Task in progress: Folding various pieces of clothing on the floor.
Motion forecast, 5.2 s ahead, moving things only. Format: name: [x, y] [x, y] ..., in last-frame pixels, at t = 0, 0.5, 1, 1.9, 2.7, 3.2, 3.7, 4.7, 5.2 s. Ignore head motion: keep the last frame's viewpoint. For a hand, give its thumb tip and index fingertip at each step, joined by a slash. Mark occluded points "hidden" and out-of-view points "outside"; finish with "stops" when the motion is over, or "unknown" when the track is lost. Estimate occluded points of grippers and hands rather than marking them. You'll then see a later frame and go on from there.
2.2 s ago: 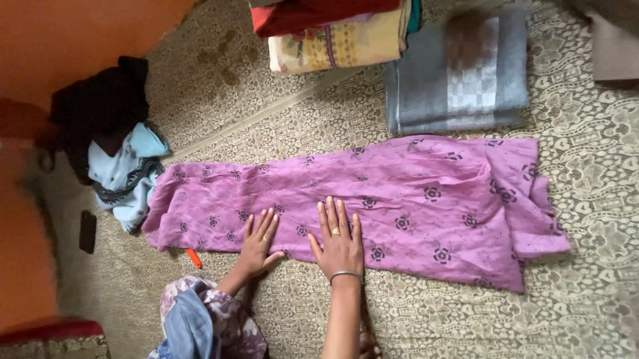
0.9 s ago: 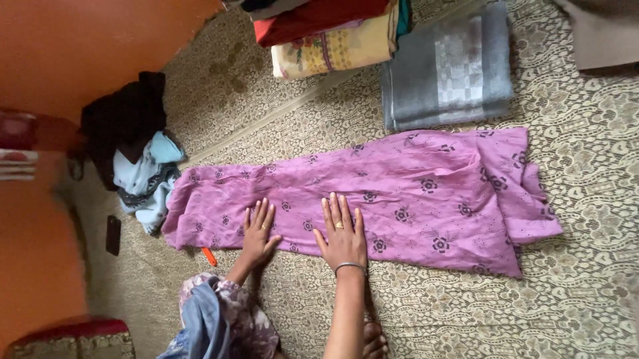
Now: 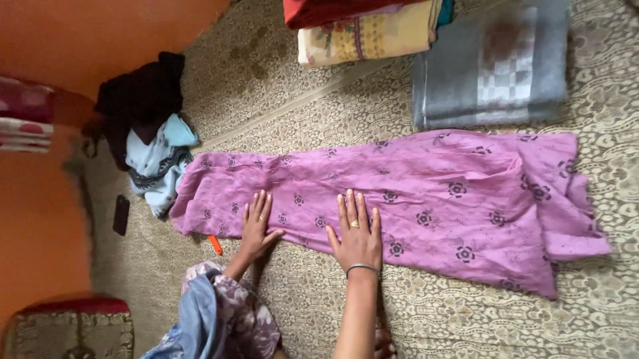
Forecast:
left hand: [287, 232]/[272, 196] [307, 258]/[294, 217] [305, 252]/[298, 219] [270, 208]/[249, 183] [266, 212]/[252, 190] [298, 241]/[294, 216] [273, 209]/[256, 186] [289, 228]/[276, 196] [286, 221]/[277, 193]
right hand: [327, 227]/[341, 194] [328, 226]/[342, 195] [343, 229]/[357, 196] [358, 225]/[382, 197] stops

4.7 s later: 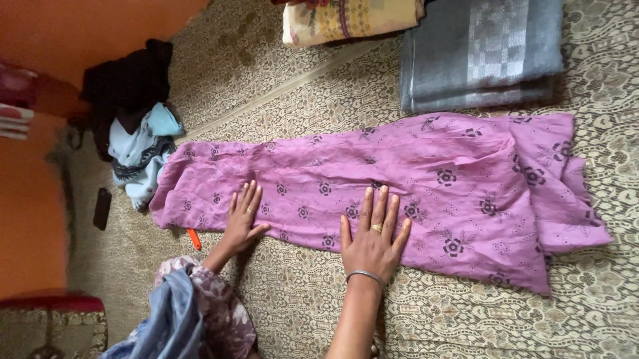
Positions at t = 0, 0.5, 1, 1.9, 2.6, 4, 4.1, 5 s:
pink floral garment: [380, 195] [380, 195] [380, 195] [380, 195] [378, 199] [372, 222] stops
left hand: [271, 221]/[258, 187] [267, 213]/[259, 183] [275, 196]/[265, 167] [180, 217]/[195, 224] [189, 208]/[190, 207] [233, 219]/[239, 223] [254, 218]/[259, 213] [273, 228]/[271, 209]
right hand: [344, 217]/[372, 188] [344, 217]/[372, 188] [346, 218]/[373, 189] [344, 217]/[372, 188] [343, 220]/[370, 190] [455, 249]/[516, 232] [433, 262]/[453, 247] [510, 259]/[509, 257]

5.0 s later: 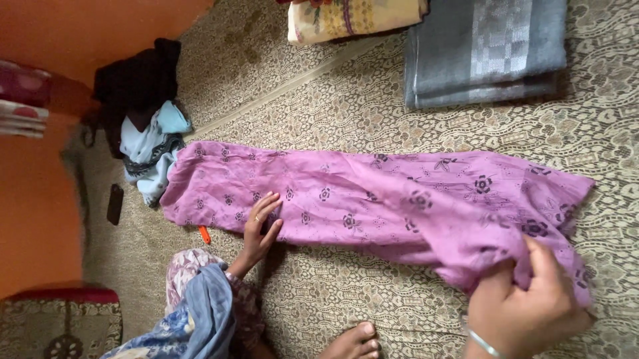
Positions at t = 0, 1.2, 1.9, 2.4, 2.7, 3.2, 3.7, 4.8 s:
left hand: [281, 219]/[279, 201] [260, 168]/[249, 148] [281, 224]/[287, 205] [289, 241]/[295, 205] [300, 242]/[297, 205] [308, 259]/[305, 213] [307, 257]/[305, 214] [252, 221]/[250, 235]
right hand: [515, 243]/[515, 241] [513, 226]/[553, 218] [521, 309]/[538, 310] [480, 234]/[532, 226] [488, 228]/[548, 217] [414, 204]/[460, 183] [447, 222]/[501, 197] [305, 211]/[324, 178]

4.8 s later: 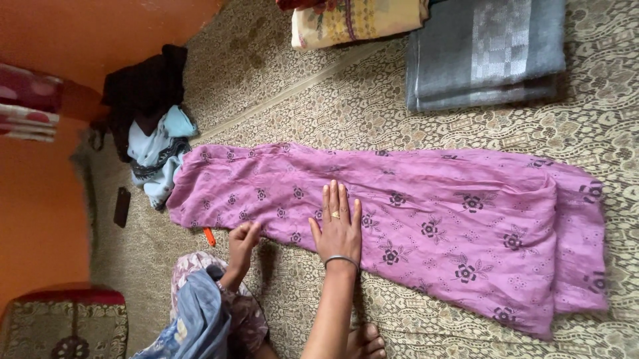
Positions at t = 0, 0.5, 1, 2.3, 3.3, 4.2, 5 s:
pink floral garment: [389, 214] [390, 215] [396, 214] [435, 217] [448, 226] [445, 227] [421, 225]
left hand: [255, 226]/[254, 240] [210, 216]/[217, 214] [261, 225]/[259, 212] [301, 255]/[299, 227] [285, 241]/[281, 236] [299, 180]/[292, 156] [266, 210]/[269, 197]
right hand: [307, 217]/[326, 184] [310, 217]/[328, 185] [311, 217]/[329, 184] [527, 306]/[512, 252] [478, 255]/[562, 302] [446, 230]/[519, 222] [347, 202]/[389, 180]

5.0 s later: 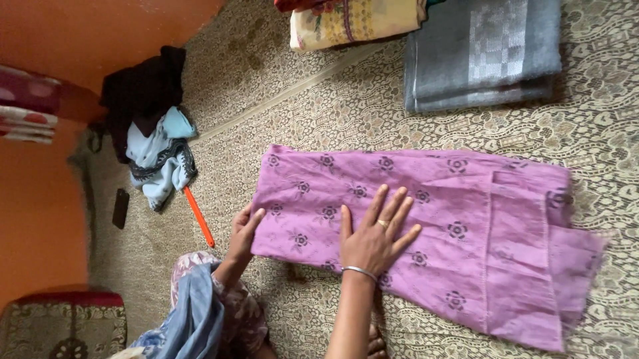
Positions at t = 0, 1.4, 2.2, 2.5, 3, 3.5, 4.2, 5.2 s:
pink floral garment: [419, 227] [354, 222] [360, 226] stops
left hand: [264, 213]/[268, 200] [281, 223]/[275, 200] [280, 227]/[277, 200] [291, 211]/[288, 185] [265, 183]/[251, 162] [255, 178]/[242, 157] [248, 174]/[248, 175] [291, 230]/[285, 200]
right hand: [345, 205]/[388, 183] [379, 189]/[394, 183] [359, 208]/[393, 178] [363, 209]/[396, 181] [363, 209]/[395, 180] [363, 209]/[395, 181] [364, 209]/[396, 181] [282, 229]/[294, 199]

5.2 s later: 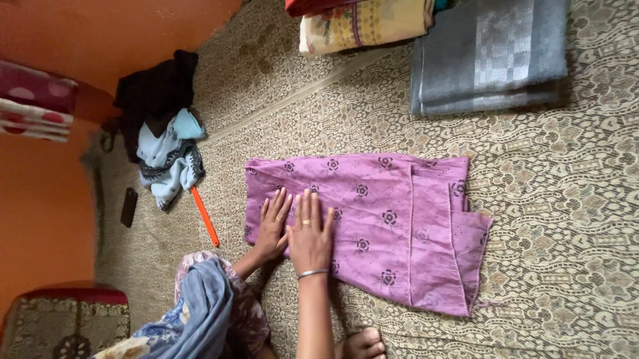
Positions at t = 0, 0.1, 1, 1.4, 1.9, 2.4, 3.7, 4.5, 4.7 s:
pink floral garment: [364, 224] [364, 224] [355, 222] [310, 205] [305, 203] [308, 201] [311, 207] stops
left hand: [295, 225]/[289, 195] [293, 225]/[288, 195] [296, 228]/[288, 196] [294, 226]/[288, 195] [278, 219]/[279, 200] [290, 224]/[282, 202] [281, 222]/[294, 210] [291, 229]/[300, 235] [289, 227]/[300, 229]
right hand: [286, 223]/[299, 194] [285, 223]/[292, 195] [406, 247]/[450, 249] [293, 225]/[312, 204] [292, 219]/[320, 199] [303, 226]/[326, 206] [288, 232]/[325, 207] [334, 234]/[336, 218] [304, 234]/[315, 215]

